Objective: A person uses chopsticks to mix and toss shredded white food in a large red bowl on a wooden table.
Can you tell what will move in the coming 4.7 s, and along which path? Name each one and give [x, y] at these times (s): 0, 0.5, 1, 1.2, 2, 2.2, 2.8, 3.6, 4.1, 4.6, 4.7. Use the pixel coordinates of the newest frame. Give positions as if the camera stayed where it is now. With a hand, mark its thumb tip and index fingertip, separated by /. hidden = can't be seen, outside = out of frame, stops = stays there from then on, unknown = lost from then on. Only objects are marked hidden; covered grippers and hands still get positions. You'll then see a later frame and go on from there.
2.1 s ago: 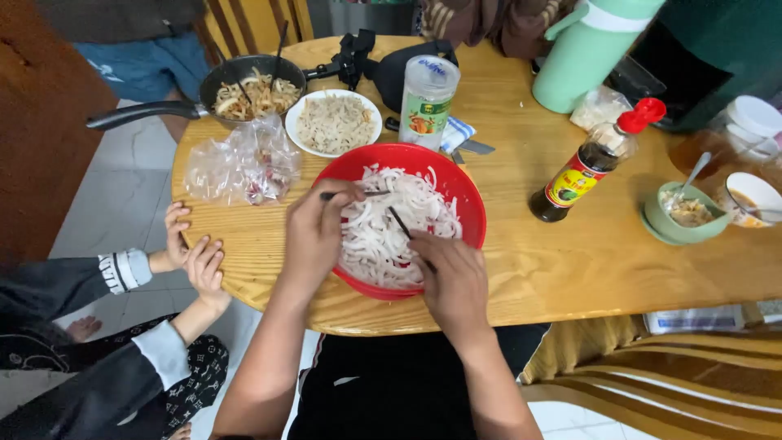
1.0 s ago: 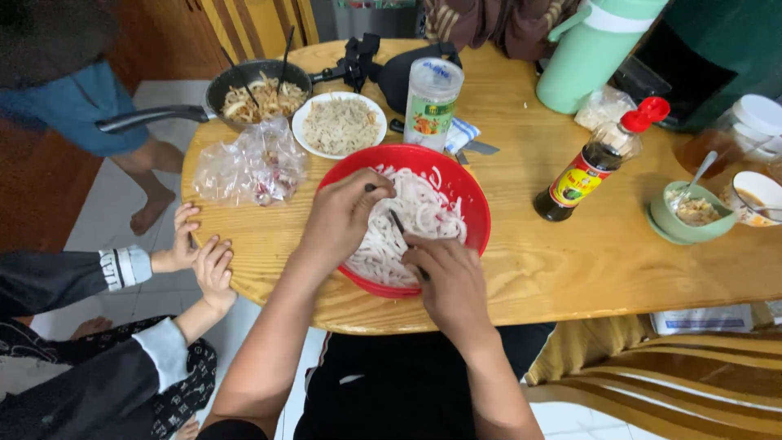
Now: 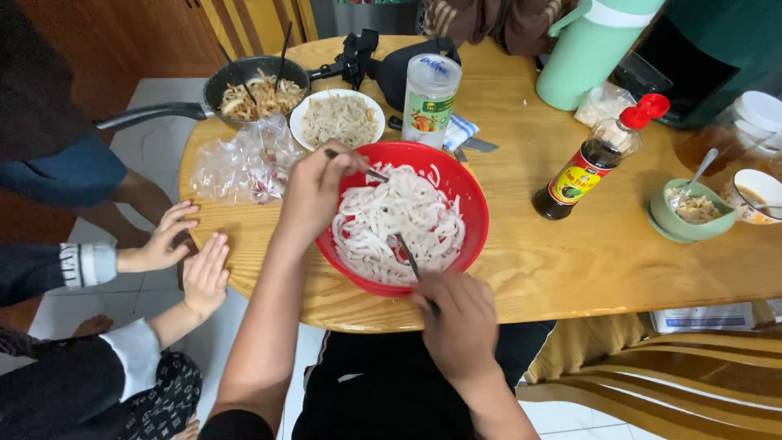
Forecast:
black chopstick: [357, 166] [296, 219] [308, 185] [377, 184] [277, 206] [334, 186] [358, 190] [350, 196] [319, 225] [347, 190] [382, 209]
black chopstick: [417, 273] [497, 243] [481, 304] [410, 255] [508, 282] [471, 241] [399, 241] [450, 296] [484, 267] [429, 292] [406, 260]
left hand: [347, 151]/[362, 166] [275, 214]/[300, 222] [286, 185]/[309, 202] [372, 177]/[387, 188] [239, 211]/[260, 222] [307, 175]/[330, 185] [344, 182]/[357, 195] [327, 195]/[353, 192] [294, 227]/[310, 238] [341, 185]/[358, 188] [385, 208]/[394, 209]
right hand: [413, 292]/[418, 291] [528, 247]/[510, 253] [515, 333]/[495, 320] [413, 273]/[410, 266] [555, 302]/[526, 294] [492, 256]/[479, 252] [401, 261]/[397, 254] [465, 315]/[460, 310] [513, 285]/[502, 292] [434, 318]/[437, 313] [407, 281]/[412, 275]

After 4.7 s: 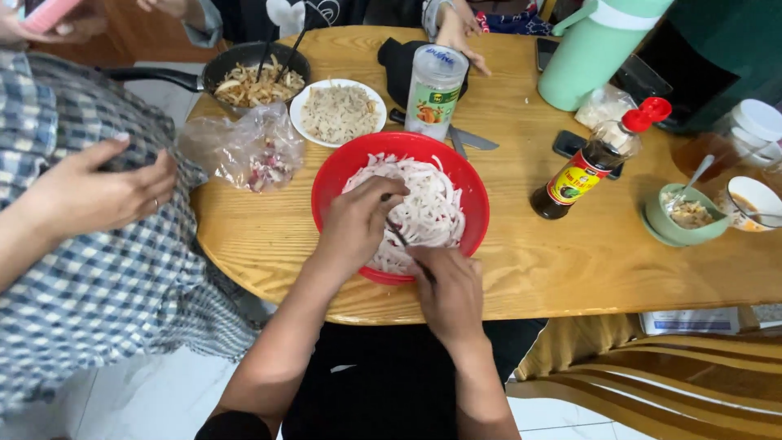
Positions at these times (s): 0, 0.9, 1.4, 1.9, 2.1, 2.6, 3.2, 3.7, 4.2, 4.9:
black chopstick: [387, 197] [354, 217] [334, 229] [372, 200] [328, 208] [336, 202] [326, 213] [347, 193] [347, 256] [337, 220]
black chopstick: [409, 249] [409, 267] [443, 224] [381, 266] [427, 276] [465, 245] [463, 261] [427, 274] [439, 243] [426, 265]
shredded white food: [406, 214] [400, 217] [387, 222] [382, 221] [384, 216] [394, 207] [395, 208] [397, 213] [385, 220] [392, 217]
left hand: [391, 196]/[400, 197] [355, 196]/[371, 187] [316, 221]/[340, 226] [375, 193]/[385, 203] [317, 206]/[336, 217] [319, 198]/[335, 211] [307, 210]/[324, 221] [330, 205]/[350, 196] [325, 258]/[349, 261] [309, 218]/[335, 218]
right hand: [409, 270]/[415, 265] [420, 289]/[417, 278] [456, 241]/[453, 227] [380, 284]/[381, 270] [443, 302]/[437, 293] [483, 256]/[476, 257] [485, 274]/[476, 269] [440, 290]/[432, 282] [444, 262]/[444, 251] [454, 285]/[446, 271]

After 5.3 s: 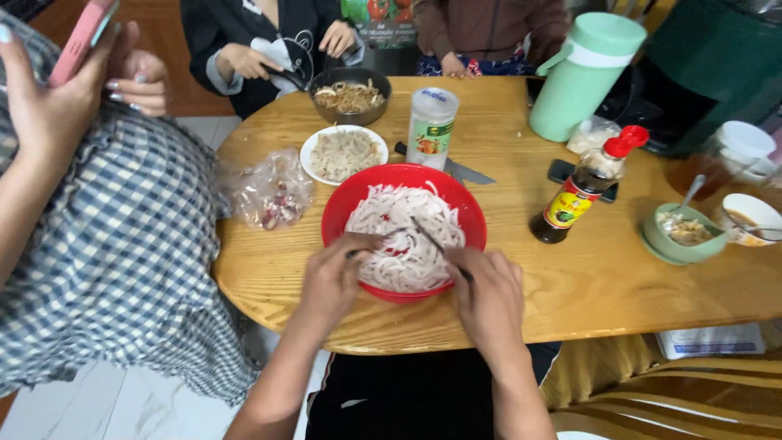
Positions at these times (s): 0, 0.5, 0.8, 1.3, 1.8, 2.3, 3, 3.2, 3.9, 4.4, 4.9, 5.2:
black chopstick: [376, 242] [366, 236] [382, 260] [388, 229] [371, 264] [371, 233] [359, 222] [364, 236] [353, 220] [372, 255] [373, 226] [363, 248]
black chopstick: [441, 248] [431, 277] [435, 235] [420, 261] [445, 232] [426, 254] [439, 287] [414, 263] [437, 282] [428, 239] [420, 251] [438, 240]
shredded white food: [404, 237] [403, 231] [400, 232] [404, 228] [408, 234] [405, 232] [390, 228] [389, 230] [395, 227] stops
left hand: [368, 249]/[379, 253] [334, 255]/[361, 242] [366, 269]/[378, 279] [389, 230]/[399, 236] [355, 266]/[371, 279] [353, 232]/[367, 243] [336, 231]/[357, 225] [347, 239]/[363, 236] [333, 216]/[353, 226] [357, 255]/[370, 268] [369, 224]/[380, 224] [344, 254]/[365, 257]
right hand: [447, 268]/[445, 260] [447, 295]/[444, 287] [440, 254]/[438, 243] [418, 276]/[417, 265] [452, 250]/[448, 239] [440, 271]/[436, 264] [455, 309]/[448, 299] [427, 289]/[425, 274] [444, 296]/[442, 294] [430, 257]/[431, 249] [428, 267]/[423, 252] [449, 259]/[445, 248]

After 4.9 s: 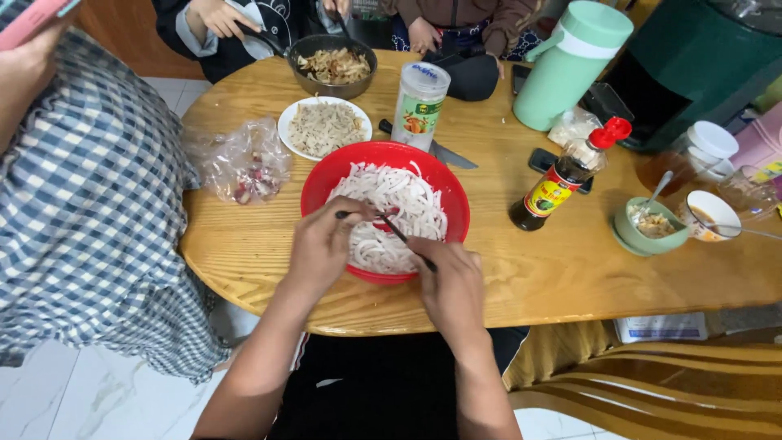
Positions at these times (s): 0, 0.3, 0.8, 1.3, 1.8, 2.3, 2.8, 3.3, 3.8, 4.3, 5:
black chopstick: [362, 215] [351, 238] [371, 213] [339, 235] [324, 204] [309, 234] [291, 219] [347, 209] [307, 239] [323, 194] [350, 215]
black chopstick: [408, 242] [427, 231] [404, 259] [414, 228] [436, 214] [462, 255] [486, 241] [439, 223] [476, 269] [441, 235] [429, 259]
left hand: [358, 213]/[369, 214] [330, 244]/[352, 248] [367, 211]/[377, 215] [331, 235]/[344, 241] [308, 206]/[328, 217] [291, 232]/[307, 247] [265, 213]/[286, 227] [328, 198]/[347, 214] [291, 236]/[305, 246] [300, 197]/[319, 209] [335, 215]/[350, 216]
right hand: [415, 259]/[411, 244] [437, 252]/[433, 240] [413, 280]/[410, 270] [419, 244]/[417, 236] [443, 218]/[438, 220] [481, 254]/[466, 257] [508, 242]/[491, 245] [465, 216]/[443, 222] [513, 265]/[491, 270] [477, 241]/[458, 243] [458, 272]/[442, 265]

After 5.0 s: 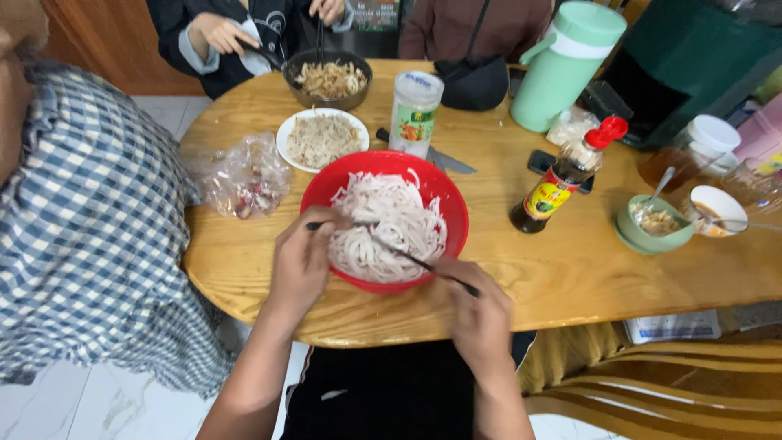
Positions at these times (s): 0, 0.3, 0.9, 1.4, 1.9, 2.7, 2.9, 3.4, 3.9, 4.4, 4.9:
black chopstick: [343, 224] [328, 234] [361, 252] [351, 258] [345, 265] [330, 225] [323, 209] [311, 192] [268, 206] [293, 206] [322, 216]
black chopstick: [424, 264] [404, 251] [414, 270] [463, 286] [455, 253] [443, 244] [422, 222] [442, 198] [482, 218] [513, 242] [480, 244]
shredded white food: [387, 227] [386, 229] [391, 231] [390, 229] [392, 230] [387, 232] [383, 231] [387, 232] [390, 242] [401, 237] [394, 239]
left hand: [327, 224]/[344, 225] [308, 229]/[328, 239] [333, 282]/[350, 297] [312, 282]/[324, 302] [286, 296]/[306, 312] [298, 215]/[311, 243] [268, 188]/[296, 221] [238, 186]/[278, 199] [169, 215]/[229, 219] [250, 211]/[279, 222] [275, 215]/[303, 225]
right hand: [453, 276]/[437, 270] [406, 264]/[408, 261] [468, 284]/[435, 304] [568, 295]/[523, 307] [561, 248]/[506, 257] [492, 240]/[463, 252] [450, 227]/[429, 237] [487, 188]/[458, 201] [563, 231]/[522, 230] [560, 258]/[531, 248] [547, 255]/[511, 251]

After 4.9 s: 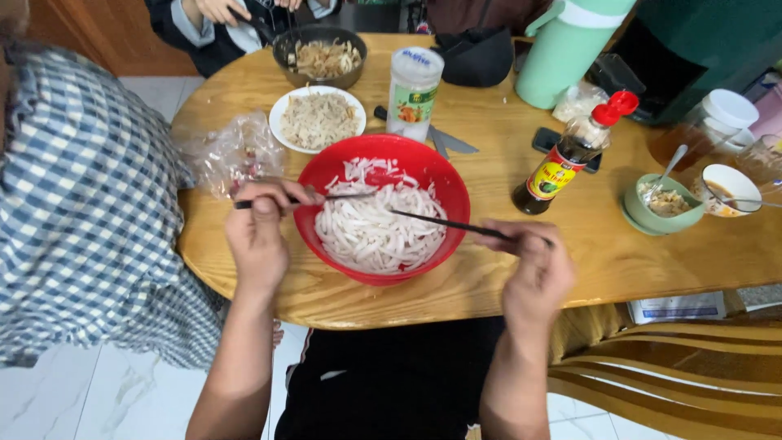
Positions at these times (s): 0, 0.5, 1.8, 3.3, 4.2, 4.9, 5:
black chopstick: [305, 199] [322, 199] [297, 217] [277, 232] [314, 211] [290, 222] [284, 209]
black chopstick: [472, 227] [416, 223] [381, 234] [490, 247] [405, 229] [446, 259] [438, 285]
shredded white food: [380, 222] [376, 224] [370, 223] [373, 225] [374, 224] [360, 226] [357, 224]
left hand: [255, 199]/[287, 209] [303, 199]/[330, 203] [281, 214]/[296, 213] [253, 226]/[271, 231] [302, 208]/[312, 213] [262, 228]/[286, 225] [254, 219]/[281, 210]
right hand: [539, 238]/[504, 234] [418, 230]/[413, 226] [400, 246]/[397, 242] [529, 250]/[509, 252] [408, 239]/[402, 231] [484, 271]/[464, 276] [469, 310]/[459, 308]

